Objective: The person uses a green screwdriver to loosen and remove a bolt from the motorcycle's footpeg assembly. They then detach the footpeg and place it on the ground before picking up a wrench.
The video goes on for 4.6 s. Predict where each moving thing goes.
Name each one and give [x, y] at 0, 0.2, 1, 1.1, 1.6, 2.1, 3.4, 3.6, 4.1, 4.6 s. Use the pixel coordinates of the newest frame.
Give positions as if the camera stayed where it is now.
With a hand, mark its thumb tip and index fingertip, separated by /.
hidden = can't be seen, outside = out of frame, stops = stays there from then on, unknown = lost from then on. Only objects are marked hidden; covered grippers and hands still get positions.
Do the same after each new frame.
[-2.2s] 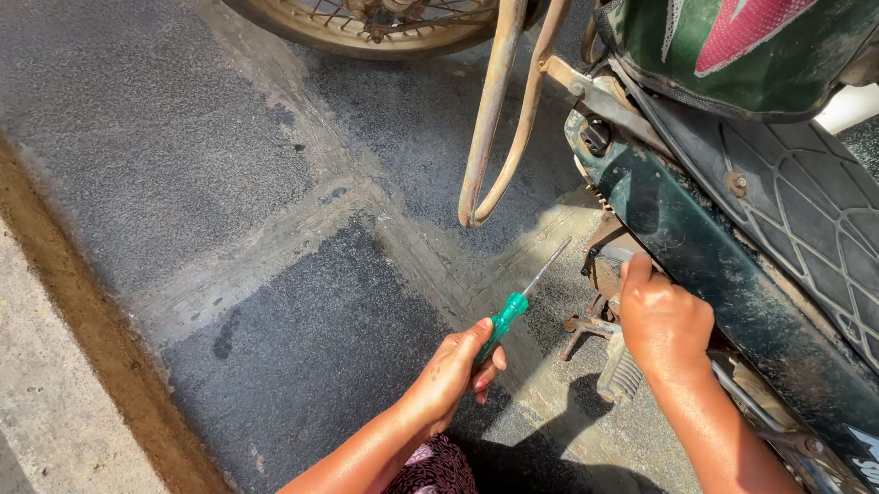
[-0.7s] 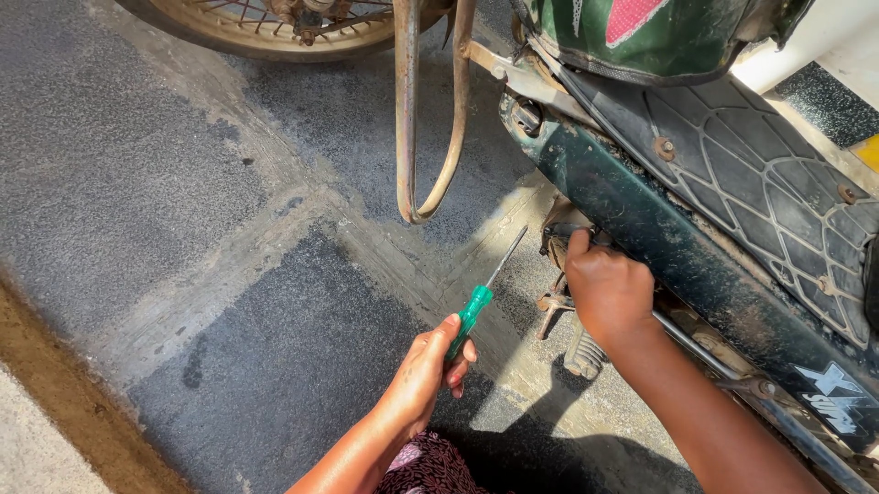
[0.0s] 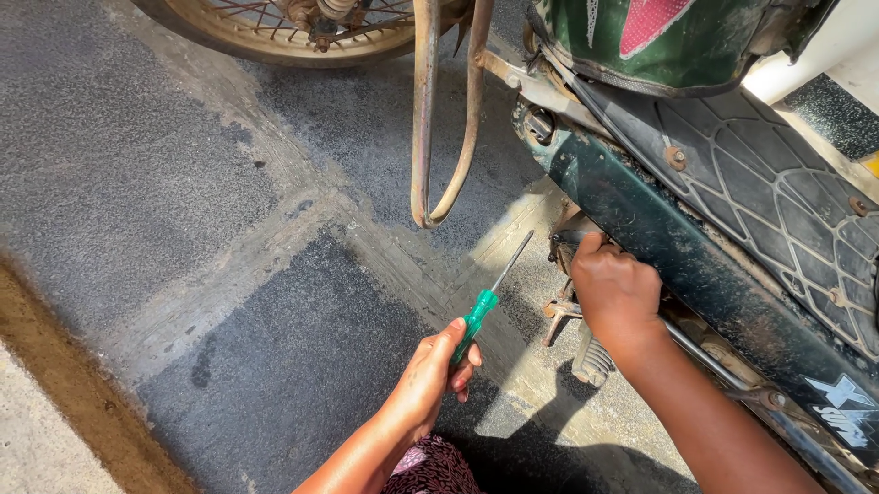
right hand: [600, 256]/[599, 258] [598, 257]/[600, 248] [591, 241]/[597, 282] [585, 244]/[605, 258] [604, 262]/[602, 264] [590, 254]/[603, 263] [583, 247]/[607, 261] [594, 247]/[606, 265] [613, 265]/[609, 258] [608, 264]/[607, 261]

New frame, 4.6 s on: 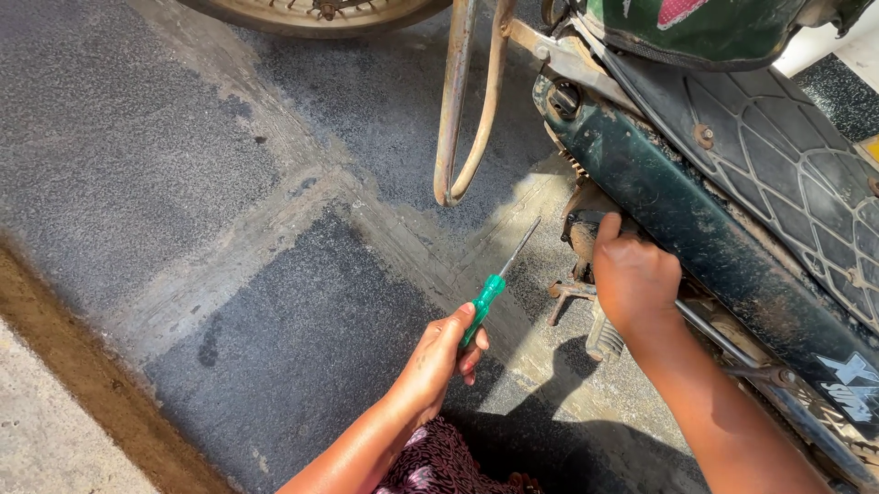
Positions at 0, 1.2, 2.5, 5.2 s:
left hand: [466, 304]/[482, 347] [448, 305]/[462, 343] [453, 300]/[464, 338] [426, 295]/[425, 337]
right hand: [619, 246]/[618, 243] [603, 241]/[605, 238] [598, 239]/[602, 229] [613, 246]/[618, 264]

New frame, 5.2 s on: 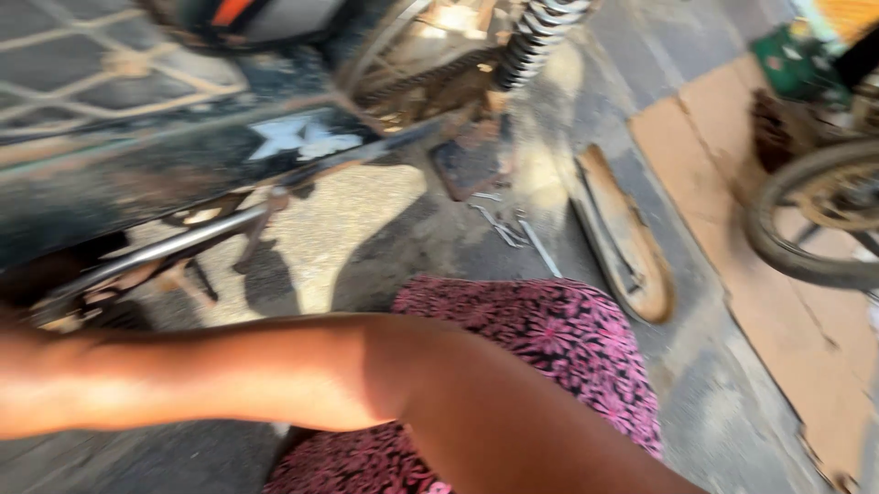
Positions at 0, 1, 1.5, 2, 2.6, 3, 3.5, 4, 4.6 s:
green-handled screwdriver: hidden [44, 486] [35, 493] [36, 492] [39, 490] [35, 490] [37, 488] [34, 488] [18, 492]
long metal bolt: hidden hidden hidden hidden [26, 306] [10, 299] [8, 305] [3, 315] [5, 358]
left hand: [90, 486]/[155, 493] outside outside outside outside outside outside outside outside
right hand: [87, 260]/[109, 272] [61, 318]/[36, 312] [60, 321]/[26, 313] [58, 321]/[21, 315] [66, 328]/[23, 316] [61, 365]/[18, 312] [46, 348]/[25, 315] [45, 329]/[13, 329] [85, 389]/[36, 397]

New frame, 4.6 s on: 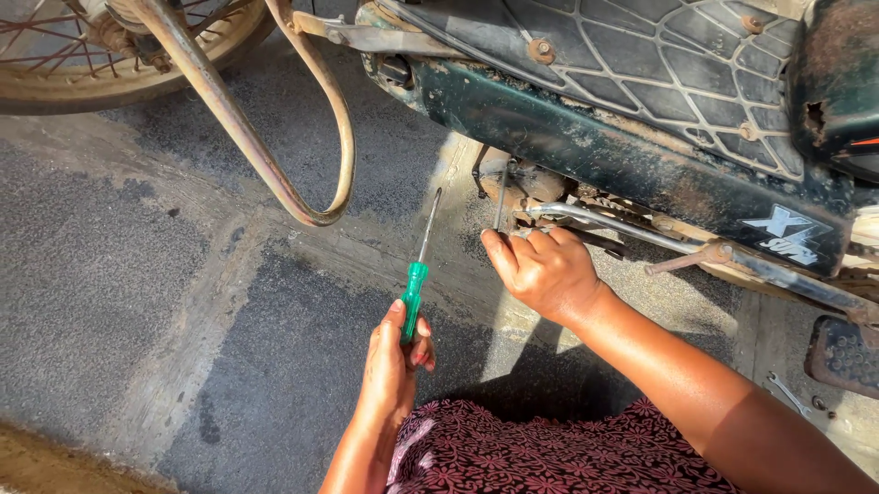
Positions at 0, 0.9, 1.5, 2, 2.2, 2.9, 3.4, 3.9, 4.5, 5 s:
green-handled screwdriver: [418, 272] [353, 370] [390, 459] outside [365, 419] [364, 266] [390, 255] [420, 243] [417, 238] [414, 235]
long metal bolt: [500, 200] [873, 443] outside outside [753, 454] [437, 283] [431, 255] [383, 246] stops
left hand: [394, 304]/[425, 332] [325, 406]/[358, 432] outside outside [325, 471]/[372, 489] [345, 290]/[377, 318] [373, 278]/[398, 300] [397, 273]/[425, 299] [396, 266]/[423, 294] [395, 264]/[421, 292]
right hand: [506, 251]/[489, 234] [875, 475]/outside outside outside [790, 437]/[772, 437] [469, 309]/[459, 300] [439, 281]/[441, 275] [436, 239]/[416, 238] [432, 232]/[415, 234] [429, 229]/[412, 231]

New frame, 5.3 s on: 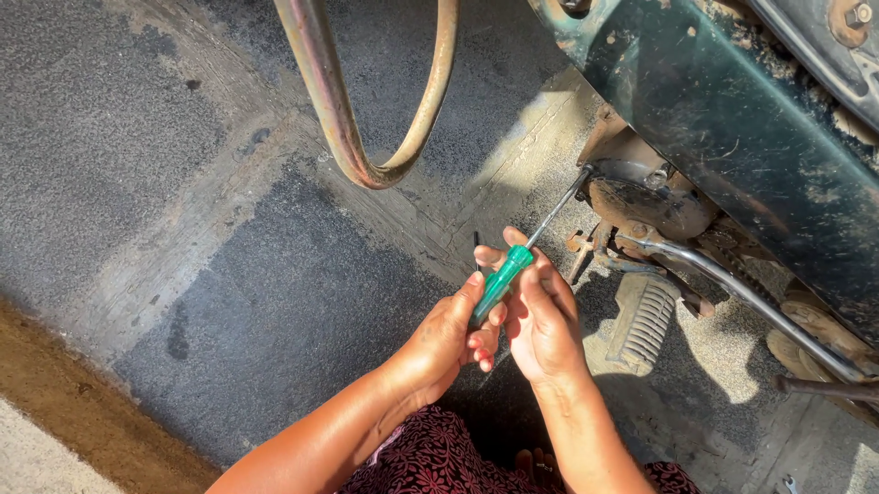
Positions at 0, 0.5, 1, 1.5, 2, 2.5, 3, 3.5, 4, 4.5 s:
left hand: [476, 274]/[500, 321] [507, 308]/[490, 325] [500, 319]/[457, 276] [498, 318]/[457, 317] [493, 306]/[478, 309] [462, 283]/[476, 310] [469, 293]/[478, 309] [474, 295]/[476, 315] [468, 287]/[472, 321] [477, 290]/[464, 306]
right hand: [537, 265]/[513, 241] [541, 266]/[532, 249] [510, 271]/[513, 250] [526, 271]/[539, 260] [510, 274]/[513, 249] [518, 276]/[511, 241] [514, 274]/[512, 242] [516, 270]/[510, 241] stops

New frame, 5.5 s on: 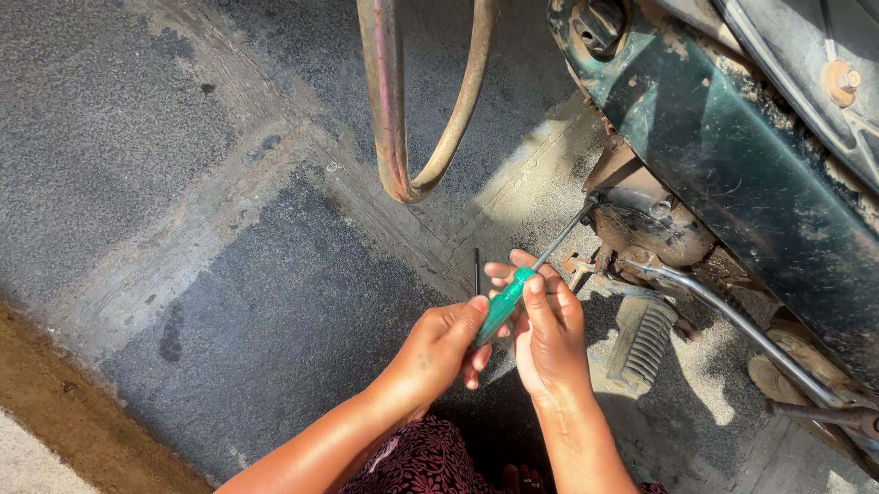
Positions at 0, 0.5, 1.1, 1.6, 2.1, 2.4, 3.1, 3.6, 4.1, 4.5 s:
left hand: [487, 307]/[491, 331] [481, 301]/[493, 339] [474, 300]/[485, 331] [492, 315]/[482, 327] [486, 304]/[484, 329] [482, 306]/[481, 335] [487, 322]/[482, 349] [504, 336]/[484, 333] stops
right hand: [527, 279]/[518, 260] [528, 276]/[517, 255] [515, 280]/[511, 257] [511, 283]/[510, 258] [513, 284]/[513, 258] [511, 284]/[510, 254] [504, 290]/[505, 270] stops

